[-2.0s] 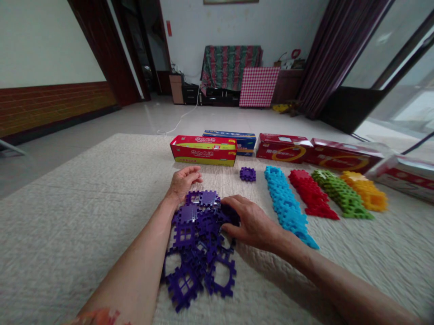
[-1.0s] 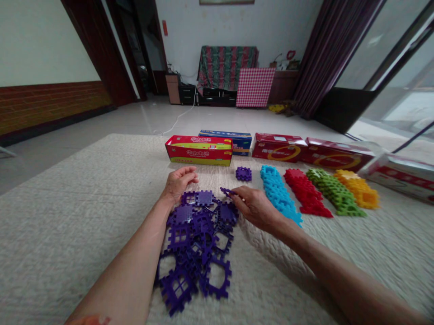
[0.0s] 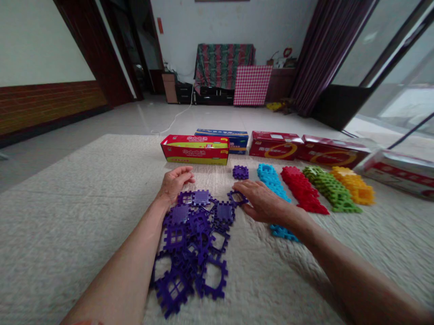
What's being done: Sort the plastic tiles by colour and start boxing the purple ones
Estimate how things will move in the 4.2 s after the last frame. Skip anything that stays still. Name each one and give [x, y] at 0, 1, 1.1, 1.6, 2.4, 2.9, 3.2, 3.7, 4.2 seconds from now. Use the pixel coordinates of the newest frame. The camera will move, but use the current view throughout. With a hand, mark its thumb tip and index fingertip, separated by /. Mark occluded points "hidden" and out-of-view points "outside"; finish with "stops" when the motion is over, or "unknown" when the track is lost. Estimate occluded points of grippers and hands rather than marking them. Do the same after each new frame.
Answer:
pile of purple tiles: [191, 246] [191, 246] [191, 246] [191, 246] [191, 246] [191, 243] [192, 246] [189, 246] [193, 236]
purple open-frame tile: [237, 198] [241, 170] stops
left hand: [193, 174]/[192, 169] [194, 174]/[193, 170] [194, 174]/[193, 170] [194, 173]/[193, 170] [191, 177]/[192, 171] [175, 201]/[176, 191] [181, 218]/[182, 202] [182, 218]/[181, 200] [196, 200]/[195, 187]
right hand: [246, 203]/[233, 192] [242, 176]/[238, 161] [241, 178]/[236, 163] [241, 179]/[234, 161] [225, 228]/[221, 197] [223, 233]/[225, 205] [211, 272]/[223, 214] [181, 309]/[204, 231] [202, 284]/[208, 220]

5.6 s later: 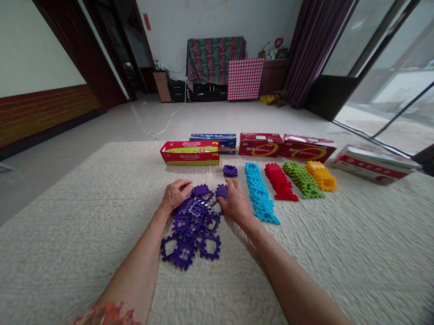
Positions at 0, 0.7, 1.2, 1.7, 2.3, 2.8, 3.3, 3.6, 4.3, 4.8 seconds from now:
purple solid square tile: [222, 190] [224, 185] [228, 167] [227, 168] [230, 168] [230, 168] hidden hidden hidden hidden
purple solid square tile: [201, 190] [201, 190] [201, 190] [201, 190] [201, 190] [202, 190] [229, 165] stops
purple open-frame tile: hidden hidden [206, 195] [206, 195] [206, 195] [206, 195] [206, 195] [206, 195] [205, 195] [211, 178]
right hand: [222, 197]/[224, 181] [227, 191]/[223, 183] [230, 173]/[228, 164] [230, 176]/[226, 162] [204, 195]/[200, 188] [206, 195]/[203, 188] [230, 169]/[229, 161] [234, 171]/[232, 163] [210, 192]/[211, 192] [215, 179]/[213, 179]

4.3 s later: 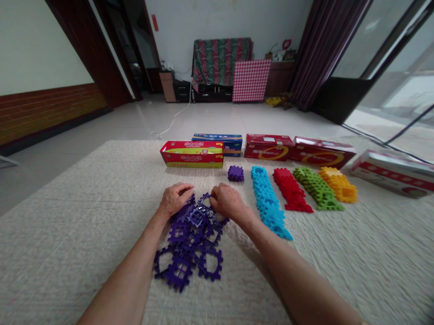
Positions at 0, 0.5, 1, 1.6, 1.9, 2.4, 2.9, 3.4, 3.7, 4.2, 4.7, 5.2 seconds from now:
purple open-frame tile: [206, 201] [214, 183] [215, 196] [231, 172] [232, 174] [235, 172] [235, 172] hidden hidden hidden hidden hidden
purple open-frame tile: [220, 216] [220, 216] [220, 216] [220, 216] [220, 216] [220, 216] [222, 216] [234, 172] stops
right hand: [213, 198]/[214, 198] [219, 184]/[216, 184] [217, 202]/[213, 194] [235, 181]/[229, 165] [236, 184]/[230, 168] [227, 209]/[214, 201] [231, 222]/[216, 212] [238, 186]/[232, 171] [238, 187]/[232, 173] [224, 193]/[220, 182] [205, 221]/[201, 210] [194, 227]/[198, 209]

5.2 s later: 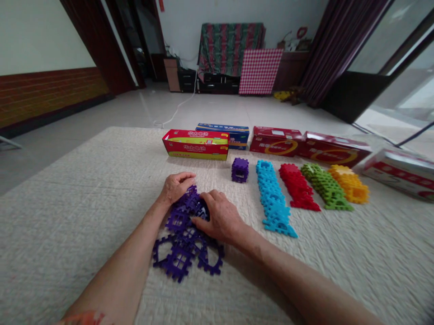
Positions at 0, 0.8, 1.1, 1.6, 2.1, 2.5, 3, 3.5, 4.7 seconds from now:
purple window tile: [197, 207] [196, 205] [203, 188] [239, 171] [238, 173] [238, 171] [238, 171] [238, 171] hidden
purple window tile: hidden hidden hidden [190, 193] [190, 193] [190, 193] [190, 193] [188, 192] [234, 183]
left hand: [194, 179]/[196, 177] [192, 178]/[196, 176] [194, 179]/[196, 176] [194, 180]/[196, 176] [194, 180]/[196, 176] [193, 178]/[195, 175] [183, 170]/[184, 166] [185, 171]/[185, 167] [188, 173]/[188, 169]
right hand: [195, 219]/[199, 201] [195, 212]/[191, 200] [211, 189]/[204, 187] [245, 175]/[239, 172] [247, 175]/[241, 171] [228, 188]/[222, 182] [200, 207]/[194, 194] [193, 192]/[194, 187] [236, 192]/[232, 178]

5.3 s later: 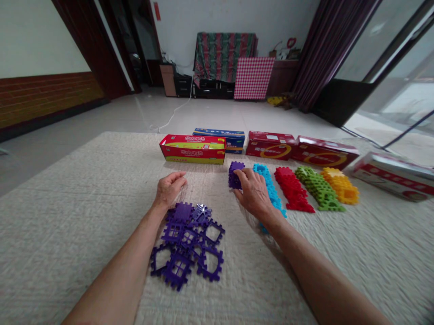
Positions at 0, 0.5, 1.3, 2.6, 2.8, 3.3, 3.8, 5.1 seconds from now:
purple open-frame tile: [213, 233] [213, 233] [220, 217] [234, 182] [234, 182] [233, 180] [233, 180] hidden
purple patterned tile: [201, 214] [201, 214] [201, 214] [201, 214] [201, 214] [201, 214] [201, 215] [234, 186]
right hand: [238, 188]/[234, 173] [223, 201]/[217, 194] [229, 211]/[227, 212] [236, 190]/[232, 176] [236, 190]/[232, 176] [224, 199]/[218, 188] [206, 232]/[205, 225] [240, 188]/[232, 183]

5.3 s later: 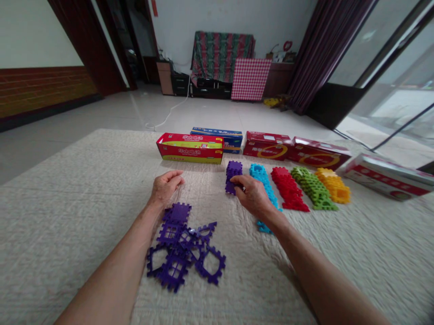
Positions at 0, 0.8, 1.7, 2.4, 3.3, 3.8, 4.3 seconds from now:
pile of purple tiles: [180, 246] [180, 246] [182, 245] [192, 207] stops
purple arch-frame tile: [211, 264] [211, 264] [211, 263] [211, 221] [231, 198] [232, 187] [232, 186]
left hand: [183, 177]/[183, 172] [180, 176]/[181, 172] [181, 290]/[176, 225] [196, 223]/[188, 195] [176, 179]/[178, 181] [177, 178]/[180, 183] [186, 186]/[191, 183]
right hand: [238, 187]/[229, 182] [216, 204]/[209, 204] [211, 282]/[209, 244] [209, 232]/[205, 212] [231, 209]/[229, 189] [235, 196]/[230, 181] [221, 209]/[212, 197]

